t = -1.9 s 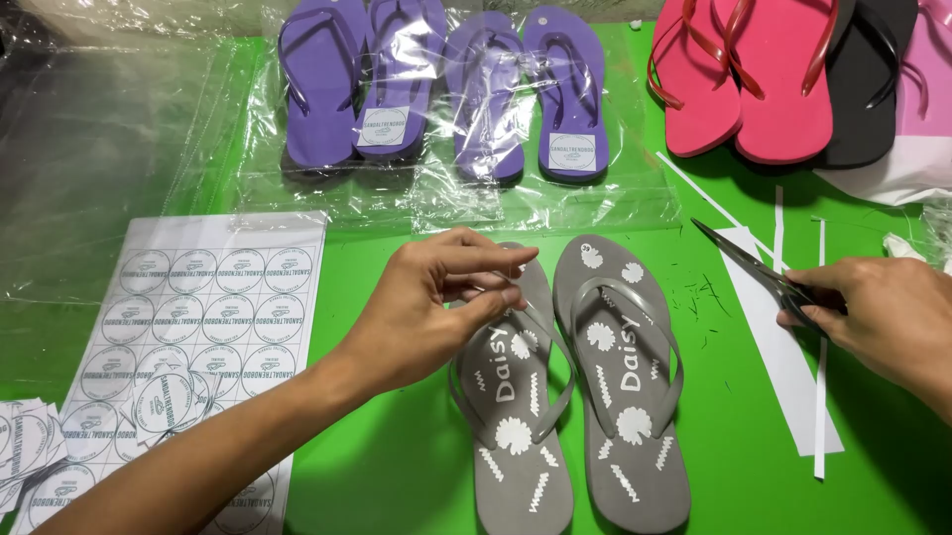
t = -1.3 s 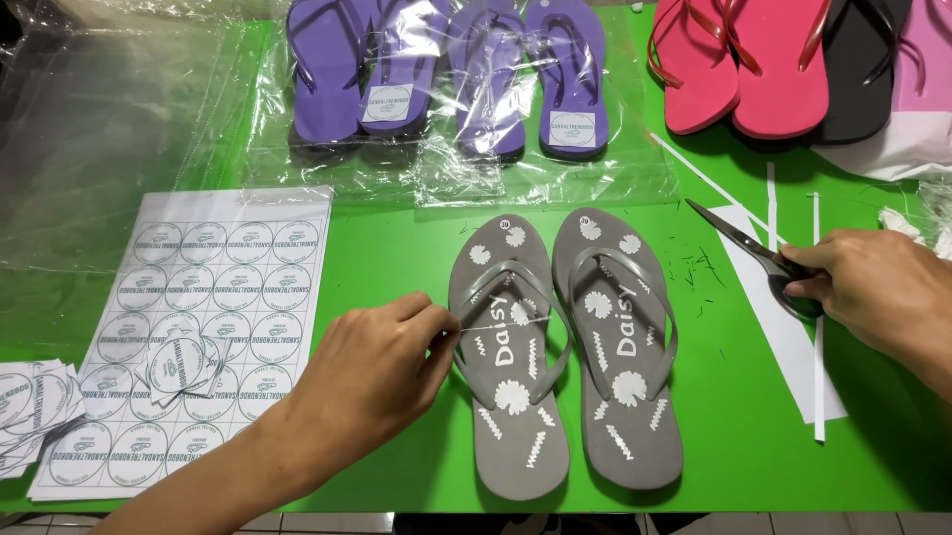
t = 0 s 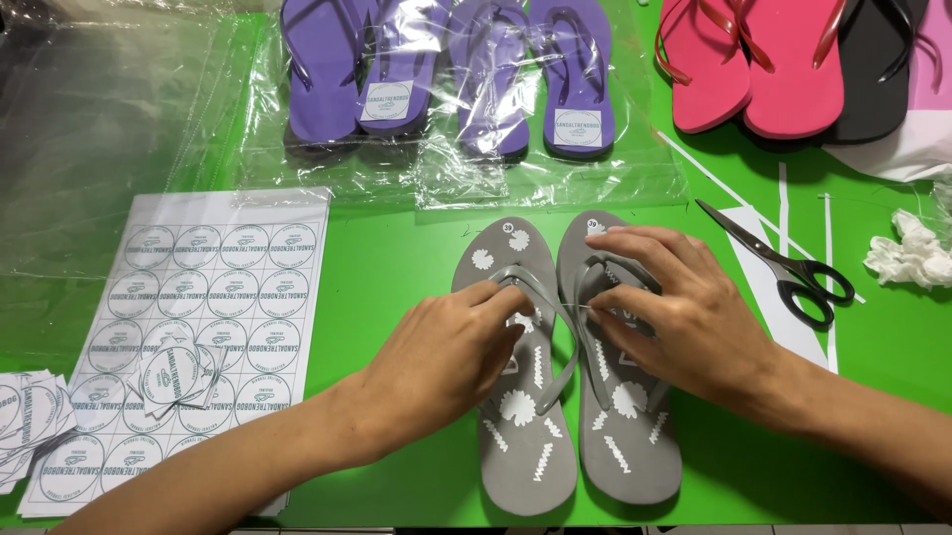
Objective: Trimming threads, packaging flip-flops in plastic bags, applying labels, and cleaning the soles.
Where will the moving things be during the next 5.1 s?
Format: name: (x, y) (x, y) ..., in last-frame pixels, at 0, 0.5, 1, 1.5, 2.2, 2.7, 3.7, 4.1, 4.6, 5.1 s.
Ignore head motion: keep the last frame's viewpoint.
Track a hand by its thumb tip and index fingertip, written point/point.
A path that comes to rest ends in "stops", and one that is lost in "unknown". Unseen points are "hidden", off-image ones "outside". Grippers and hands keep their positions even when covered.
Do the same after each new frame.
thin plastic tag fastener: (562, 306) (604, 304) (583, 291) (586, 297) (584, 303) (584, 305) (585, 319) stops
left hand: (514, 334)/(517, 318) (579, 353)/(590, 318) (585, 310)/(587, 294) (582, 309)/(587, 295) (579, 312)/(587, 306) (580, 316)/(589, 305) (579, 320)/(581, 322) (575, 312)/(580, 314) (575, 321)/(579, 318) (551, 280)/(567, 258)
right hand: (593, 318)/(603, 308) (624, 305)/(628, 303) (605, 291)/(595, 278) (594, 312)/(595, 294) (593, 310)/(603, 304) (593, 311)/(599, 302) (599, 312)/(597, 316) (594, 322)/(594, 308) (591, 324)/(592, 317) (639, 284)/(643, 255)

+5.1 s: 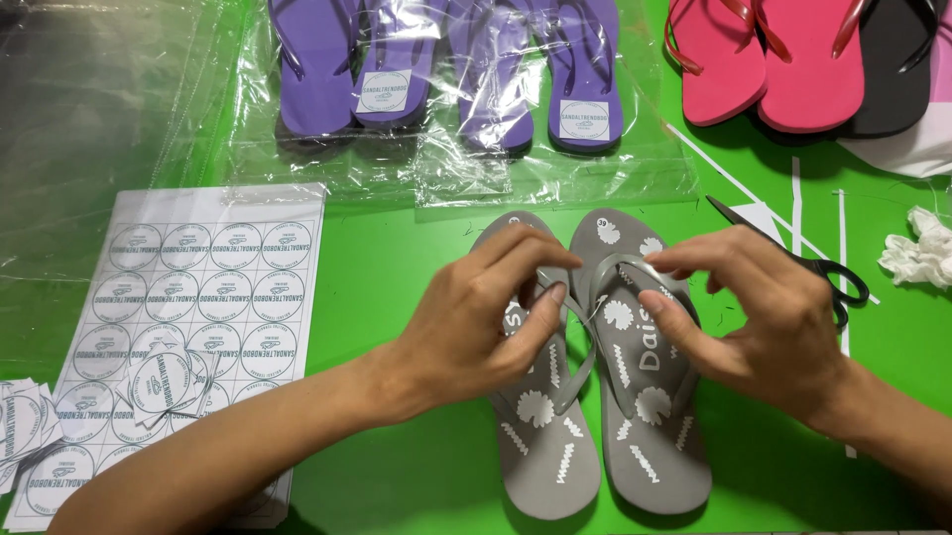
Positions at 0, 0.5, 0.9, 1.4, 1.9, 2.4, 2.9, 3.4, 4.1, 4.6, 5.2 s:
gray Daisy flip-flop: (534, 367) (519, 372) (529, 373) (527, 372) (527, 372) (527, 372) (527, 372) (527, 372) (527, 372) (527, 372) (630, 471)
gray Daisy flip-flop: (643, 364) (640, 362) (631, 362) (633, 365) (633, 365) (633, 365) (633, 365) (633, 365) (633, 365) (632, 361) (718, 406)
clear plastic bag: hidden hidden hidden (80, 145) (96, 126) outside (626, 209) (568, 222) (596, 249) (514, 213) (499, 236)
left hand: (559, 290)/(576, 268) (478, 307)/(518, 271) (526, 303)/(520, 259) (193, 87)/(125, 56) (85, 130)/(93, 129) outside (481, 201)/(490, 208) (455, 250)/(515, 196) (456, 338)/(466, 325) (364, 295)/(464, 222) (417, 356)/(469, 272)
right hand: (650, 293)/(655, 262) (649, 293)/(633, 258) (622, 297)/(629, 250) (644, 279)/(639, 233) (642, 283)/(641, 230) (641, 281)/(641, 228) (690, 263)/(698, 217) (627, 330)/(622, 329) (616, 396)/(597, 391) (560, 428)/(540, 343) (741, 512)/(707, 494)

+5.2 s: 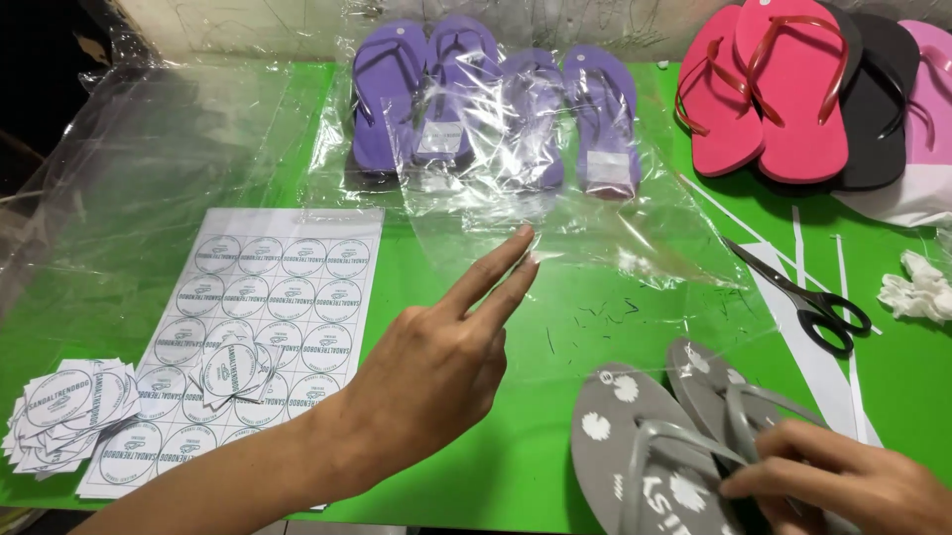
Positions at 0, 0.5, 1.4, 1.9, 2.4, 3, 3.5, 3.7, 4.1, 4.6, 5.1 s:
gray Daisy flip-flop: (654, 476) (650, 443) (639, 366) (586, 313) (534, 228) (519, 210) (525, 192) (530, 210) (539, 202) (545, 203) (533, 239)
gray Daisy flip-flop: (736, 416) (733, 400) (725, 362) (670, 306) (612, 215) (593, 216) (590, 214) (598, 213) (594, 181) (608, 197) (619, 235)
clear plastic bag: (558, 223) (551, 213) (568, 210) (566, 208) (566, 198) (554, 198) (557, 190) (563, 197) (571, 229) (594, 258) (589, 315)
left hand: (478, 330)/(527, 260) (455, 335)/(542, 275) (468, 307)/(539, 217) (475, 317)/(577, 240) (456, 268)/(554, 218) (488, 324)/(488, 342) (584, 368)/(543, 314) (600, 389)/(560, 341) (629, 458)/(573, 381) outside/(585, 468) (619, 450)/(613, 327)

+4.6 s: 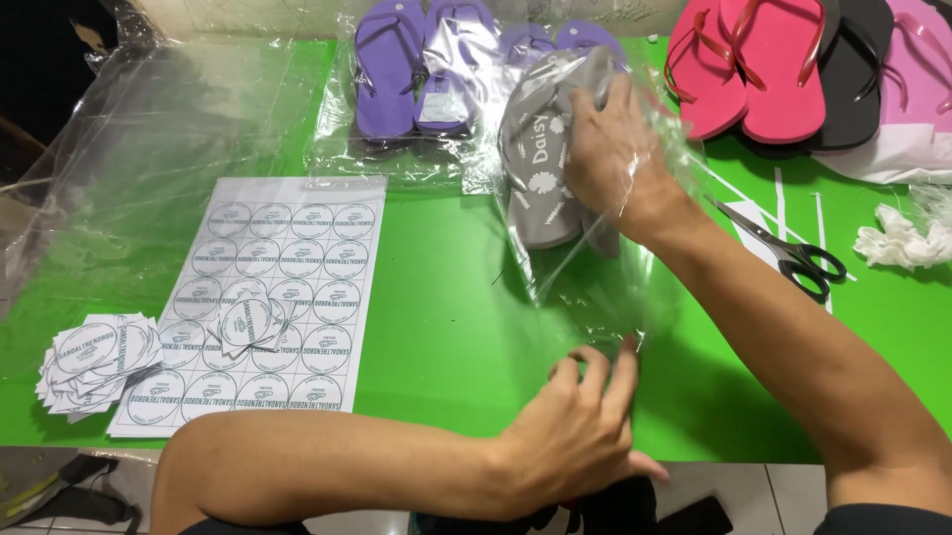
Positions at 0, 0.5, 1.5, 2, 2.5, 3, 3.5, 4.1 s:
gray Daisy flip-flop: (541, 159) (531, 188) (529, 190) (511, 195) (500, 198) stops
gray Daisy flip-flop: (601, 156) (612, 188) (620, 186) (599, 185) (594, 192) (592, 193) (587, 184) (587, 196)
clear plastic bag: (588, 201) (583, 254) (602, 250) (584, 242) (582, 250) (586, 252) (579, 251) (573, 271)
left hand: (664, 475)/(581, 402) (611, 370)/(605, 249) (477, 213)/(464, 163) (448, 210)/(433, 147) (450, 159)/(380, 140) (438, 172)/(405, 155) (435, 188)/(409, 152) (443, 190)/(427, 149)
right hand: (590, 127)/(577, 111) (562, 249)/(546, 165) (512, 284)/(549, 204) (539, 291)/(561, 224) (531, 291)/(553, 233) (577, 291)/(613, 240) (578, 264)/(620, 184) (574, 297)/(622, 286)

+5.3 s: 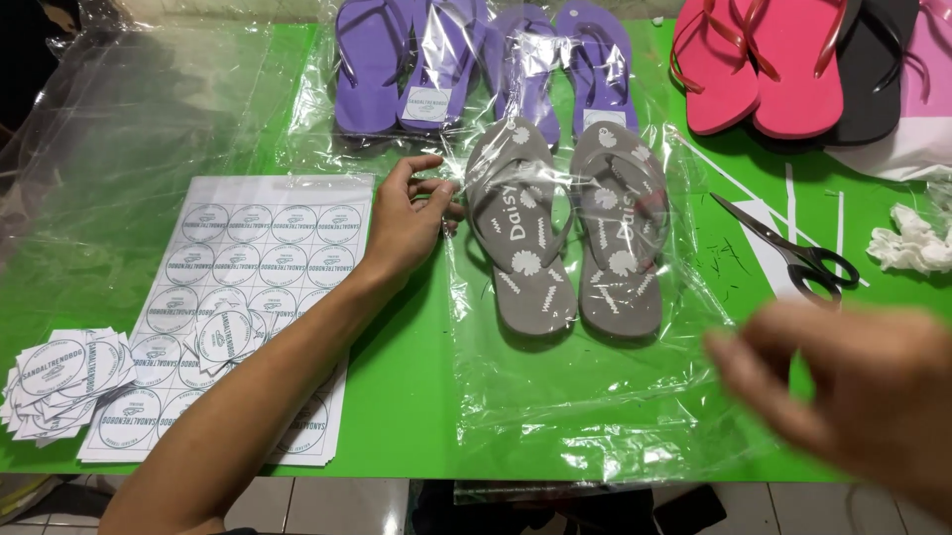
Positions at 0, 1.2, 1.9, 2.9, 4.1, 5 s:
left hand: (450, 188)/(442, 160) (476, 210)/(443, 144) (493, 420)/(528, 326) outside/(706, 510) outside (226, 374)/(235, 333)
right hand: (704, 357)/(728, 378) (684, 182)/(685, 154) (737, 465)/(709, 371) (748, 375)/(720, 344) (726, 388)/(703, 362) (752, 383)/(741, 353)

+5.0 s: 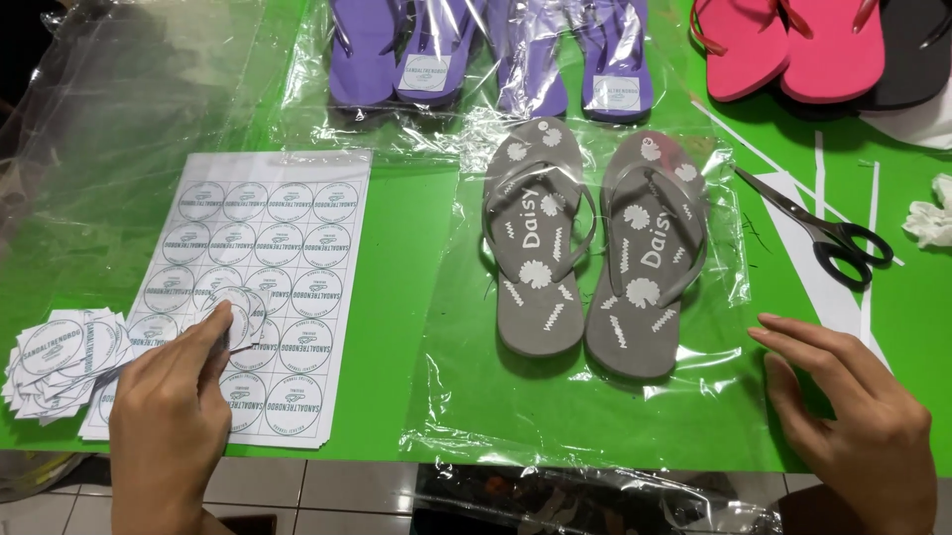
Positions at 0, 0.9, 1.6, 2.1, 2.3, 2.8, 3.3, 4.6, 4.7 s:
square paper logo label: (232, 317) (247, 338) (573, 406) (640, 444) (659, 442) (702, 476) (628, 508) (637, 325) (637, 325)
left hand: (219, 354)/(226, 312) (262, 376)/(259, 350) (562, 484)/(553, 466) (617, 469)/(637, 399) (625, 435)/(619, 427) (556, 438)/(553, 424) (533, 457)/(557, 410) (603, 466)/(598, 416) (547, 502)/(544, 420)
right hand: (767, 366)/(756, 335) (758, 376)/(759, 336) (668, 490)/(664, 460) (657, 440)/(664, 429) (653, 434)/(661, 406) (722, 521)/(707, 489) outside/(645, 522) (641, 474)/(640, 422) outside/(660, 487)

